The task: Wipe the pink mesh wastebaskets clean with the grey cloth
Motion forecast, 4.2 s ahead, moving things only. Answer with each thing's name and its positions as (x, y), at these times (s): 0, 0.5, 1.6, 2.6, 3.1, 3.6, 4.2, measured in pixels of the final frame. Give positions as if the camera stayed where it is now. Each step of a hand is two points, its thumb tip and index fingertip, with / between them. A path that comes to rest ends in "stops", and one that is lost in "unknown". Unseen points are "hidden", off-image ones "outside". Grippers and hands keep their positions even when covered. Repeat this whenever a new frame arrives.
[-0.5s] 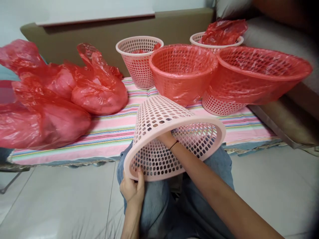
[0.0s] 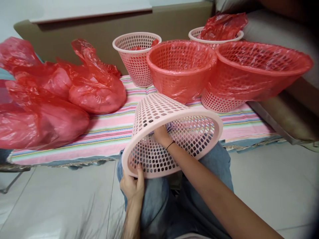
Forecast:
grey cloth with purple trim: (159, 129) (161, 135) (176, 183) (187, 167) (158, 126) (161, 131) (164, 139)
left hand: (137, 166)/(130, 162) (137, 166)/(131, 164) (138, 168)/(134, 169) (134, 153)/(133, 145) (134, 154)/(134, 146) (133, 159)/(129, 152) (131, 161)/(126, 159)
right hand: (154, 131)/(148, 124) (157, 142)/(150, 135) (178, 202)/(159, 183) (197, 180)/(174, 160) (156, 125)/(147, 118) (155, 132)/(150, 123) (160, 146)/(152, 139)

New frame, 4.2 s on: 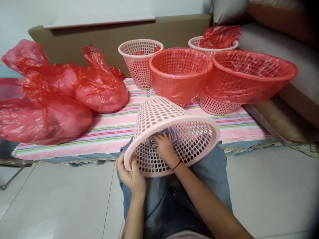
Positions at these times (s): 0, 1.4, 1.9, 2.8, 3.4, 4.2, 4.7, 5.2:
grey cloth with purple trim: (163, 137) (157, 123) (162, 128) (162, 137) (172, 165) (158, 124) (159, 132) (163, 158)
right hand: (159, 144)/(152, 137) (153, 123)/(150, 117) (152, 131)/(151, 126) (157, 142)/(152, 132) (170, 177)/(157, 162) (155, 122)/(151, 115) (152, 135)/(149, 127) (161, 167)/(152, 154)

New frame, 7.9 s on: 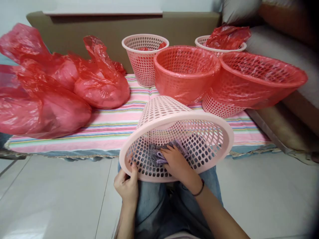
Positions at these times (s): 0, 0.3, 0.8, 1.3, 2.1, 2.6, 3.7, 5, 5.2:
grey cloth with purple trim: (163, 154) (172, 176) (165, 156) (166, 129) (165, 129) (166, 130) (175, 169) (166, 132) (166, 135)
left hand: (135, 162)/(135, 163) (135, 162)/(135, 164) (137, 161)/(133, 155) stops
right hand: (163, 162)/(155, 152) (170, 190)/(156, 173) (175, 161)/(159, 147) (162, 127)/(157, 126) (161, 130)/(157, 127) (160, 132)/(157, 127) (171, 176)/(161, 167) (162, 131)/(159, 120) (161, 130)/(158, 123)

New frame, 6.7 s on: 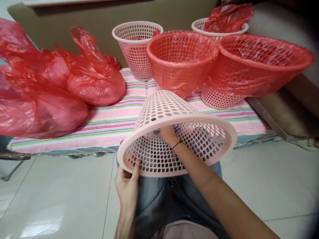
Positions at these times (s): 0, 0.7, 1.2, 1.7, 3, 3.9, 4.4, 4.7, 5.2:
pink mesh wastebasket: (172, 133) (174, 133) (174, 133) (174, 134) (183, 127) stops
grey cloth with purple trim: (164, 129) (165, 129) (165, 129) (167, 137) (165, 119) (164, 126) (165, 130) (165, 130) (167, 134)
left hand: (138, 159)/(132, 155) (140, 155)/(129, 152) (141, 156)/(131, 150) (138, 157)/(130, 155) (147, 144)/(136, 129) (145, 143)/(135, 133) (147, 143)/(138, 135) (147, 143)/(139, 135) (145, 144)/(134, 135)
right hand: (159, 127)/(155, 120) (158, 128)/(154, 122) (158, 129)/(155, 122) (164, 141)/(156, 135) (162, 123)/(154, 114) (158, 131)/(156, 125) (165, 135)/(156, 125) (161, 137)/(159, 126) (162, 143)/(161, 134)

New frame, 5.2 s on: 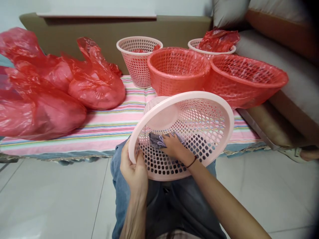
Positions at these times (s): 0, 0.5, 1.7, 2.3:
pink mesh wastebasket: (177, 133) (178, 131) (175, 142) (169, 143)
grey cloth with purple trim: (163, 140) (175, 181) (165, 128) (159, 138)
left hand: (141, 149)/(132, 140) (142, 148)/(129, 137) (146, 139)/(165, 118) (135, 157)/(125, 143)
right hand: (158, 148)/(158, 140) (182, 196)/(160, 172) (160, 127)/(154, 118) (152, 129)/(151, 120)

